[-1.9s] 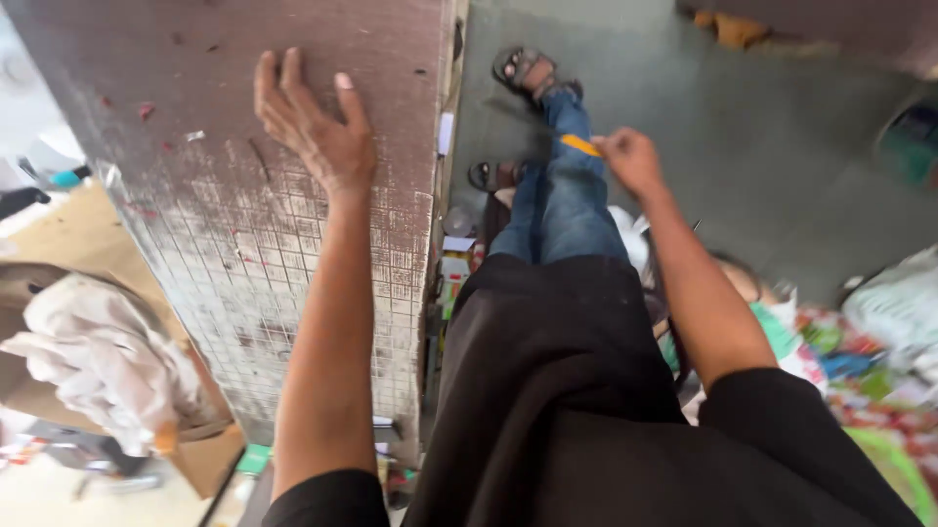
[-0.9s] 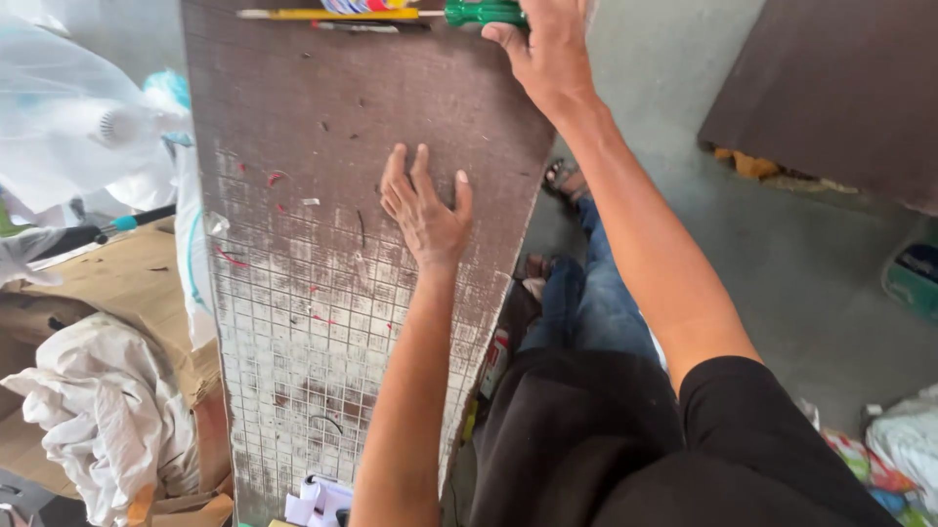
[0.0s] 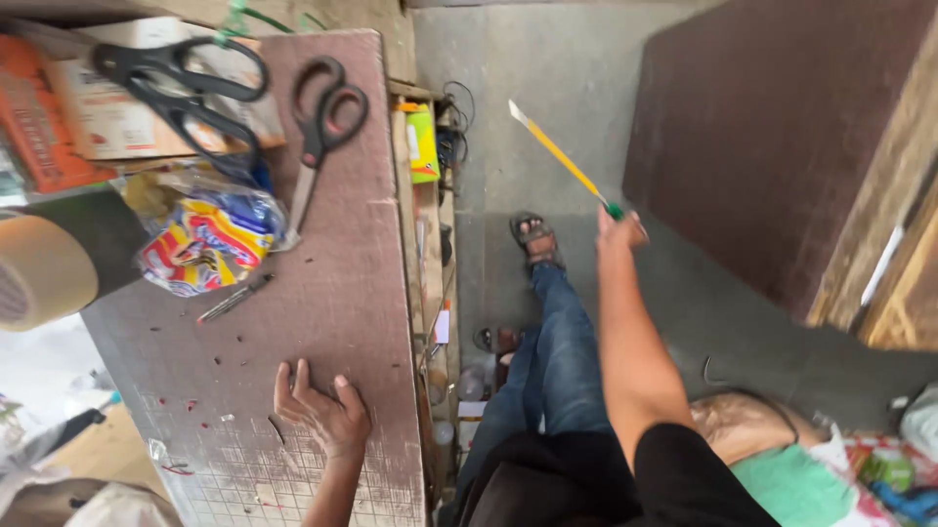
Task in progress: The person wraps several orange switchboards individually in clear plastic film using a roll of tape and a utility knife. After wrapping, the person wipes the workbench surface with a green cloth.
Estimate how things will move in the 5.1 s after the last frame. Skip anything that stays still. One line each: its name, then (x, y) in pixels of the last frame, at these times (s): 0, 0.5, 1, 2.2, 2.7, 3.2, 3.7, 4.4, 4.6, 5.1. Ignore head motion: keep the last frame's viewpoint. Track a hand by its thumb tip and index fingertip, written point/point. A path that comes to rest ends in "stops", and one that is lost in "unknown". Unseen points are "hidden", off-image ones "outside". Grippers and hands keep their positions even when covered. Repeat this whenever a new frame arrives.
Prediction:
black pen with red end: (234, 299) (234, 299) hidden (342, 373) (229, 363) outside outside outside outside outside
green cloth on a metal rod: hidden hidden hidden hidden hidden hidden hidden hidden (805, 156) (808, 110)
left hand: (339, 376)/(300, 361) (355, 376)/(320, 358) (346, 317)/(309, 299) outside (308, 509)/(264, 526) outside outside outside outside outside
right hand: (641, 198)/(637, 201) (475, 38)/(457, 36) (558, 314)/(552, 322) (376, 353)/(381, 315) (262, 349)/(245, 321) (239, 501)/(222, 489) (267, 500)/(269, 480) (597, 330)/(592, 331) (787, 180)/(784, 176) (859, 70)/(915, 50)

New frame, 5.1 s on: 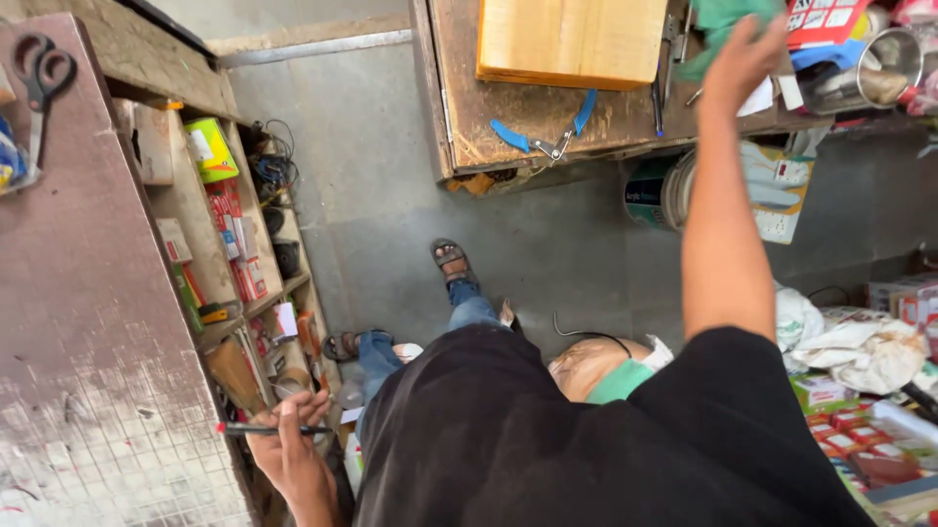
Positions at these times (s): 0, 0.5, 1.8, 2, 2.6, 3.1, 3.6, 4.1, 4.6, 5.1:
black pen with red end: (273, 429) (338, 362) (261, 267) (262, 301) (203, 239) (276, 325) (308, 396) (323, 435) (294, 348) (241, 291)
green cloth on a metal rod: (721, 29) (766, 386) (246, 166) (135, 211) (13, 158) (160, 309) (191, 334) (265, 360) (240, 280) (158, 282)
red and black wire scraps: (66, 451) (66, 451) (66, 451) (66, 451) (66, 451) (66, 451) (110, 405) (160, 372) stops
left hand: (288, 403)/(277, 412) (427, 428)/(327, 337) (276, 283)/(271, 278) (275, 314)/(272, 310) (217, 244)/(211, 242) (283, 320)/(279, 319) (315, 397)/(316, 397) (331, 450)/(331, 445) (306, 362)/(304, 356) (249, 300)/(245, 289)
right hand: outside outside/(891, 244) (290, 139)/(294, 112) (192, 212)/(165, 193) (53, 164)/(38, 162) (182, 301)/(171, 302) (207, 326)/(195, 321) (271, 358)/(273, 327) (255, 253)/(252, 219) (170, 279)/(160, 277)

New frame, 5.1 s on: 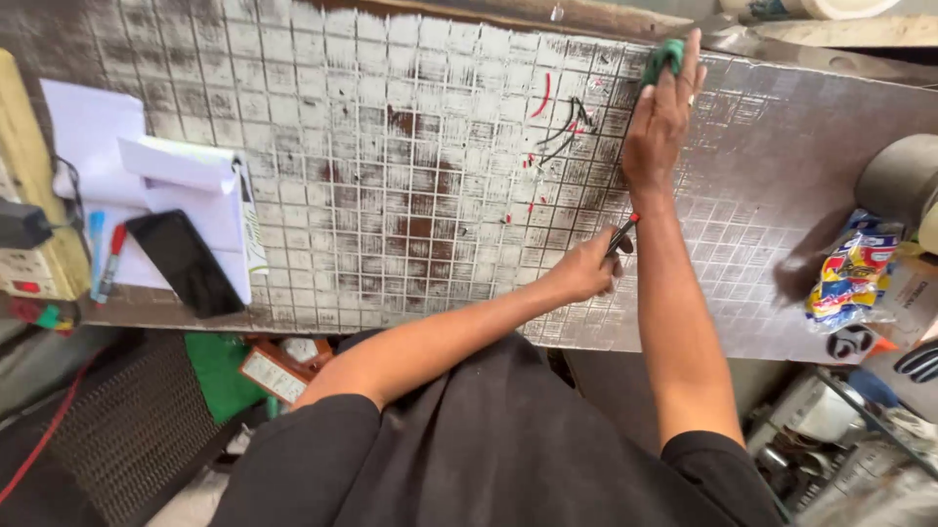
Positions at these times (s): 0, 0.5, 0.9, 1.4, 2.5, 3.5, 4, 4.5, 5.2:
black pen with red end: (620, 236) (514, 258) (481, 308) (378, 244) (356, 285) (345, 280) (285, 213) (320, 279) (178, 244)
green cloth on a metal rod: (663, 63) (496, 103) (593, 230) (465, 93) (370, 258) (374, 185) (234, 42) (327, 119) hidden
red and black wire scraps: (560, 124) (481, 110) (483, 136) (466, 91) hidden hidden hidden hidden hidden
left hand: (612, 257)/(623, 248) (502, 280)/(520, 268) (457, 321)/(468, 318) (371, 262)/(380, 263) (343, 303)/(347, 297) (330, 298)/(344, 288) (311, 218)/(316, 206) (361, 298)/(356, 286) (97, 210)/(48, 189)
right hand: (656, 84)/(662, 43) (511, 127)/(503, 101) (589, 227)/(625, 215) (420, 109)/(497, 85) (406, 269)/(392, 258) (405, 219)/(370, 210) (292, 15)/outside (412, 240)/(413, 224) (679, 318)/(691, 307)

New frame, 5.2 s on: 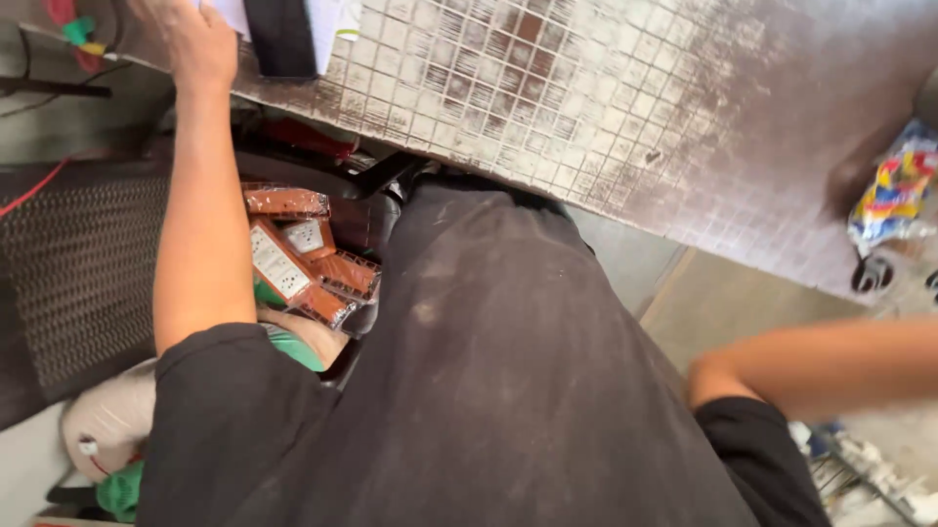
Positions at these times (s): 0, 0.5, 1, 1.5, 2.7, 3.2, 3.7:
black pen with red end: (315, 7) outside hidden hidden hidden hidden hidden
green cloth on a metal rod: hidden hidden hidden hidden outside (928, 185) hidden
left hand: (202, 0)/outside (338, 165)/(333, 171) outside/(578, 513) (623, 381)/(631, 341) outside (880, 288)/(872, 259) (912, 169)/(893, 150)
right hand: (791, 130)/(798, 128) (860, 286)/(863, 286) (847, 348)/(846, 348) (773, 370)/(767, 366) (894, 379)/(857, 360) (905, 191)/(879, 203) (891, 266)/(902, 276)

